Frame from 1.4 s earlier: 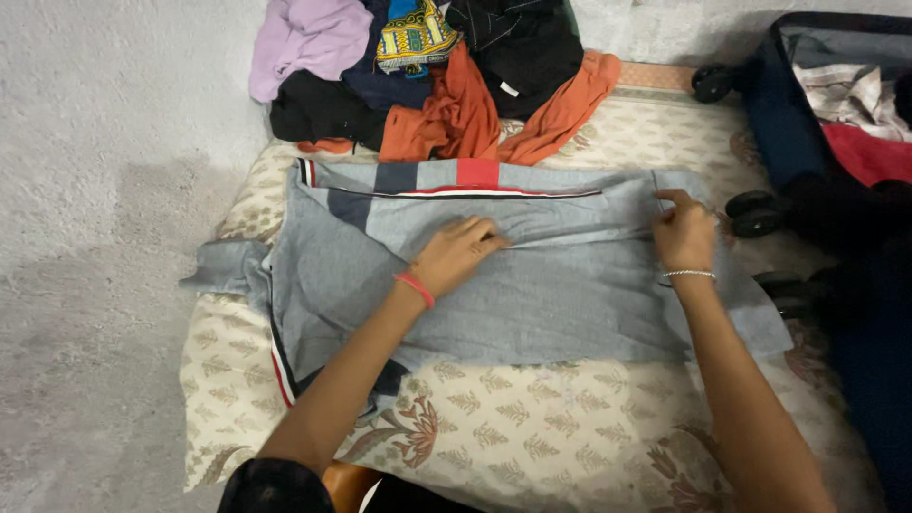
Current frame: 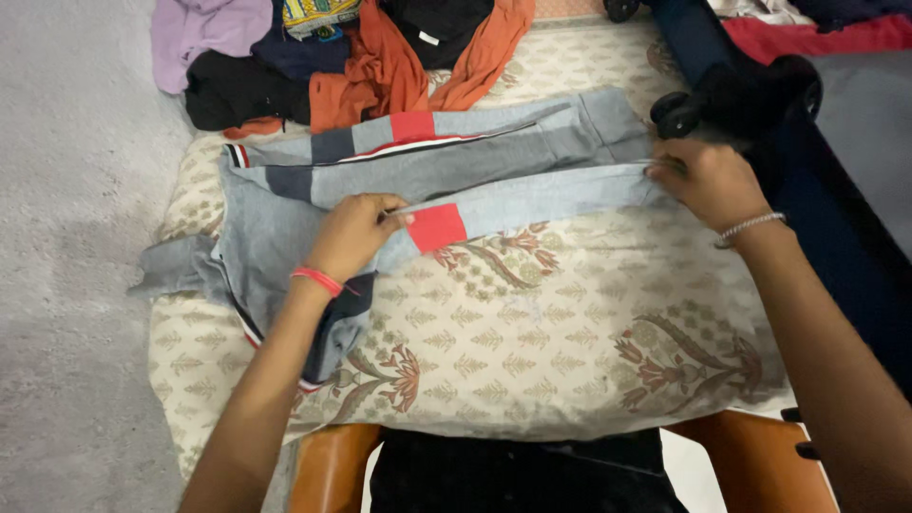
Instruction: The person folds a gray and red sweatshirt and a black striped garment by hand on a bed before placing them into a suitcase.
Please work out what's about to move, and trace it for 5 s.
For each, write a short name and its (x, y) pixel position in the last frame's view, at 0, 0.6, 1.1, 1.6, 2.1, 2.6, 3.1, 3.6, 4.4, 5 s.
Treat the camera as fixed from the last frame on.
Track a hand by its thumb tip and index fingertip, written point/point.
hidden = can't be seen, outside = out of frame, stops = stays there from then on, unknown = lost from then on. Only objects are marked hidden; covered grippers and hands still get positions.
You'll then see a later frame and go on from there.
gray and red sweatshirt: (413, 192) (414, 187) (424, 195) (419, 192) (409, 191) (416, 176) (427, 175) (433, 179) (431, 174) (427, 174)
left hand: (412, 223)/(410, 215) (438, 197)/(432, 180) (552, 219)/(562, 180) (559, 229)/(570, 187) (541, 219)/(550, 199) (233, 239)/(210, 211) (204, 260)/(209, 264) (226, 78)/(227, 70) (247, 233)/(237, 251) (269, 196)/(265, 200)
right hand: (652, 176)/(656, 160) (624, 145)/(638, 139) (668, 151)/(674, 147) (649, 140)/(655, 141) (590, 171)/(601, 155) (331, 335)/(303, 293) (338, 236)/(325, 232) (322, 144)/(334, 124) (341, 190)/(347, 181) (340, 192)/(340, 192)

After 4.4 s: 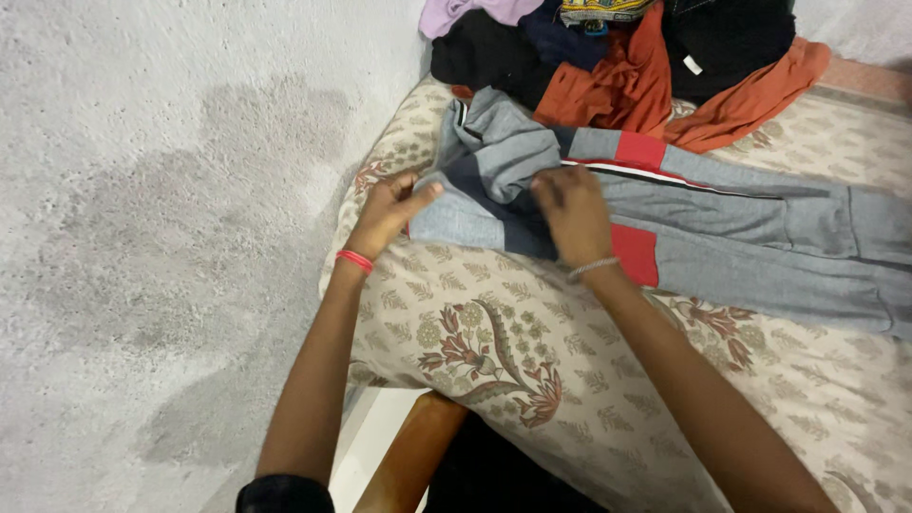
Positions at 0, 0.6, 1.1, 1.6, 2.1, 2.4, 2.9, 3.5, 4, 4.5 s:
left hand: (436, 189)/(417, 200) (476, 167)/(468, 167) (514, 180)/(505, 188) (508, 193)/(501, 189) (506, 201)/(517, 181) (504, 208)/(510, 187) (504, 210)/(512, 190) (490, 229)/(508, 214) (482, 228)/(495, 219) (481, 228)/(501, 219)
right hand: (535, 187)/(541, 179) (536, 189)/(532, 187) (510, 120)/(521, 103) (736, 156)/(726, 134) (797, 175)/(786, 171) (810, 175)/(810, 162) (756, 228)/(749, 211) (746, 240)/(729, 223) (527, 155)/(538, 159) (574, 160)/(583, 166)

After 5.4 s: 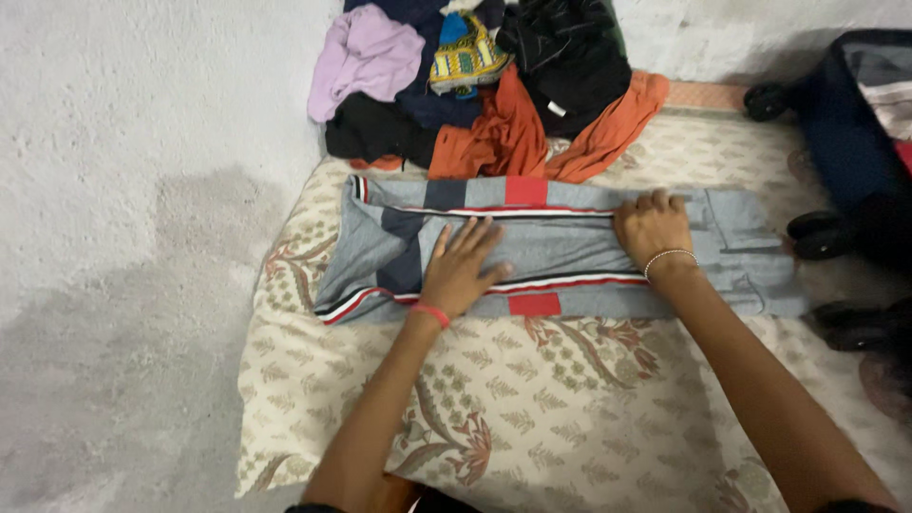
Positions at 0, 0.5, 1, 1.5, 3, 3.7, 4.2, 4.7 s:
gray and red sweatshirt: (534, 249) (533, 242) (533, 254) (620, 239) (673, 228) (668, 232) (674, 250) (658, 248)
left hand: (506, 265)/(498, 226) (355, 194)/(333, 185) (381, 167)/(385, 171) (630, 104)/(627, 108) (727, 289)/(731, 281) (701, 296)/(709, 285) (675, 250)/(683, 237) (653, 185)/(627, 176)
right hand: (610, 216)/(626, 215) (342, 332)/(347, 256) (407, 268)/(396, 245) (728, 259)/(701, 229) (838, 294)/(805, 262) (757, 298)/(760, 300) (711, 294)/(698, 294) (708, 290)/(700, 291)

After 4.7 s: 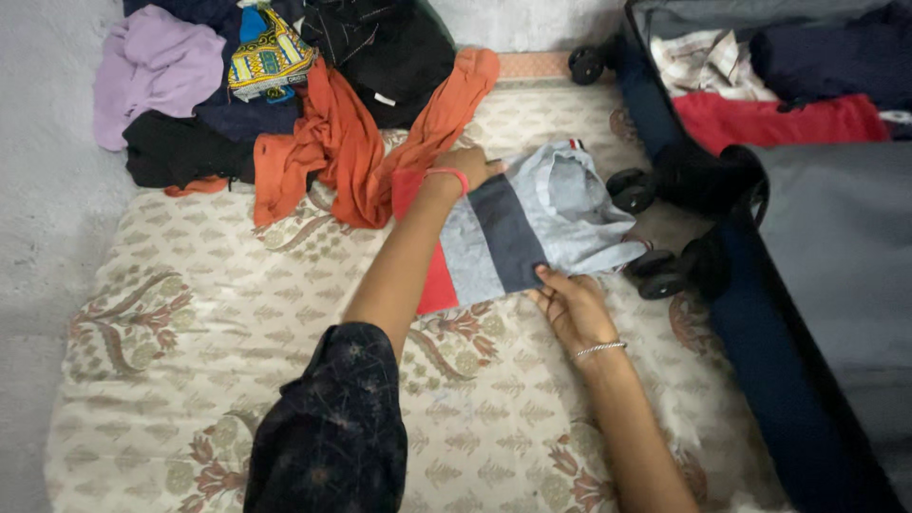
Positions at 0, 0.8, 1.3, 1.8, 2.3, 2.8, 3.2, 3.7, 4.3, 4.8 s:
gray and red sweatshirt: (509, 231) (488, 138) (487, 250) (490, 249) (481, 245) (481, 246) (486, 244) (493, 243) (489, 252) (482, 261)
left hand: (501, 167)/(480, 161) (393, 109)/(399, 112) (394, 293)/(390, 287) (426, 215)/(424, 208) (395, 204)/(392, 204) (477, 269)/(471, 241) (486, 279)/(467, 237) (493, 282)/(477, 243) (444, 217)/(431, 199) (412, 270)/(421, 220)
right hand: (545, 269)/(539, 271) (592, 85)/(579, 91) (586, 260)/(586, 264) (549, 205)/(558, 194) (548, 207)/(564, 194) (480, 247)/(488, 222) (420, 219)/(423, 202) (399, 224)/(412, 209) (549, 229)/(562, 205) (545, 260)/(547, 233)

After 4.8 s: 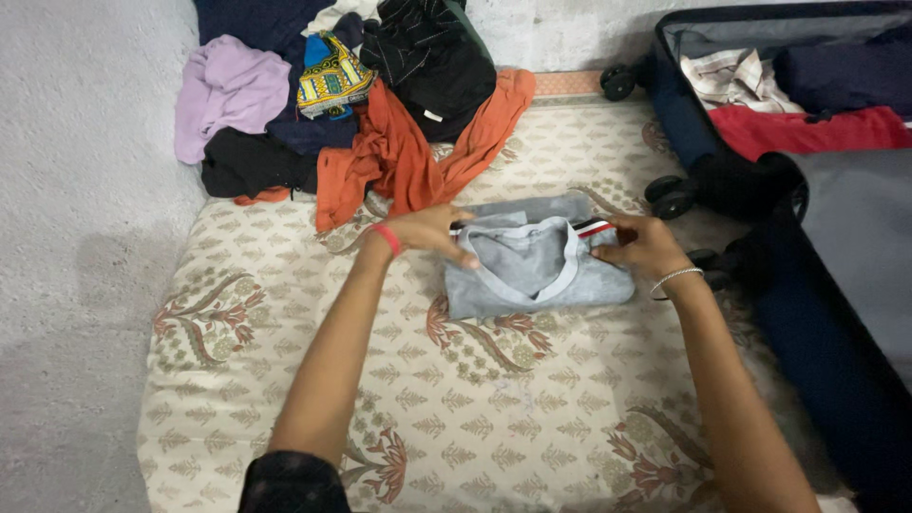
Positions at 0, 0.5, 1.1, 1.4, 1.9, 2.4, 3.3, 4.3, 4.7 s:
gray and red sweatshirt: (536, 259) (540, 219) (533, 218) (532, 225) (535, 225) (530, 226) (528, 221) (666, 107) (849, 48)
left hand: (473, 267)/(476, 223) (475, 200)/(463, 173) (480, 232)/(438, 195) (477, 231)/(447, 210) (461, 191)/(443, 181) (553, 245)/(543, 220) (534, 216)/(493, 185) (571, 129)/(568, 117) (755, 70)/(701, 17)
right hand: (596, 257)/(597, 232) (607, 190)/(612, 181) (604, 218)/(620, 196) (600, 222)/(615, 191) (523, 228)/(517, 214) (552, 183)/(553, 172) (563, 206)/(586, 181) (735, 80)/(721, 79) outside

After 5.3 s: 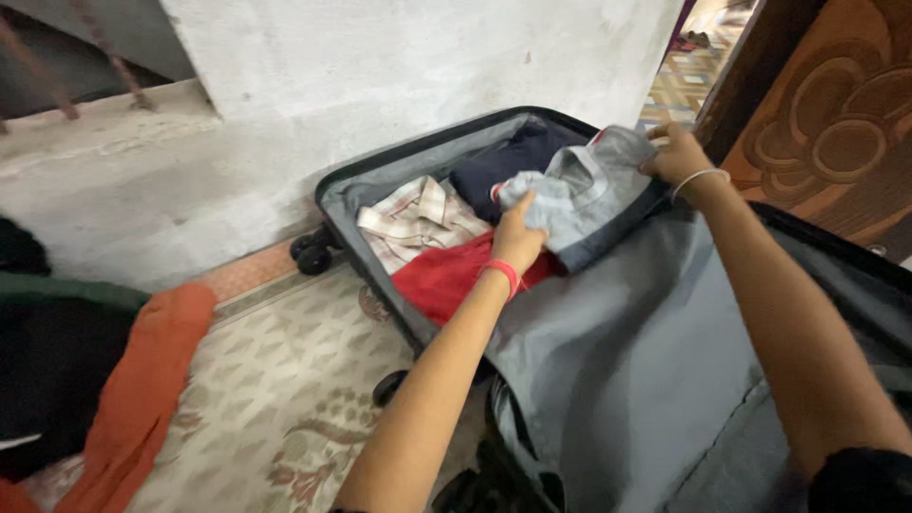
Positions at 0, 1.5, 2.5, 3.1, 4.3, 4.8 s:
gray and red sweatshirt: (587, 197) (586, 198) (579, 218) (589, 251) hidden hidden
black striped garment: (43, 335) (43, 335) (43, 335) (43, 335) (43, 335) outside
gray suitcase divider flap: (656, 363) (665, 342) (648, 386) (648, 386) hidden hidden
left hand: (546, 232)/(535, 189) (626, 242)/(632, 212) (552, 258)/(528, 248) (473, 342)/(450, 283) outside outside
right hand: (642, 169)/(652, 137) (697, 177)/(681, 180) (547, 246)/(554, 198) (466, 293)/(465, 231) outside outside

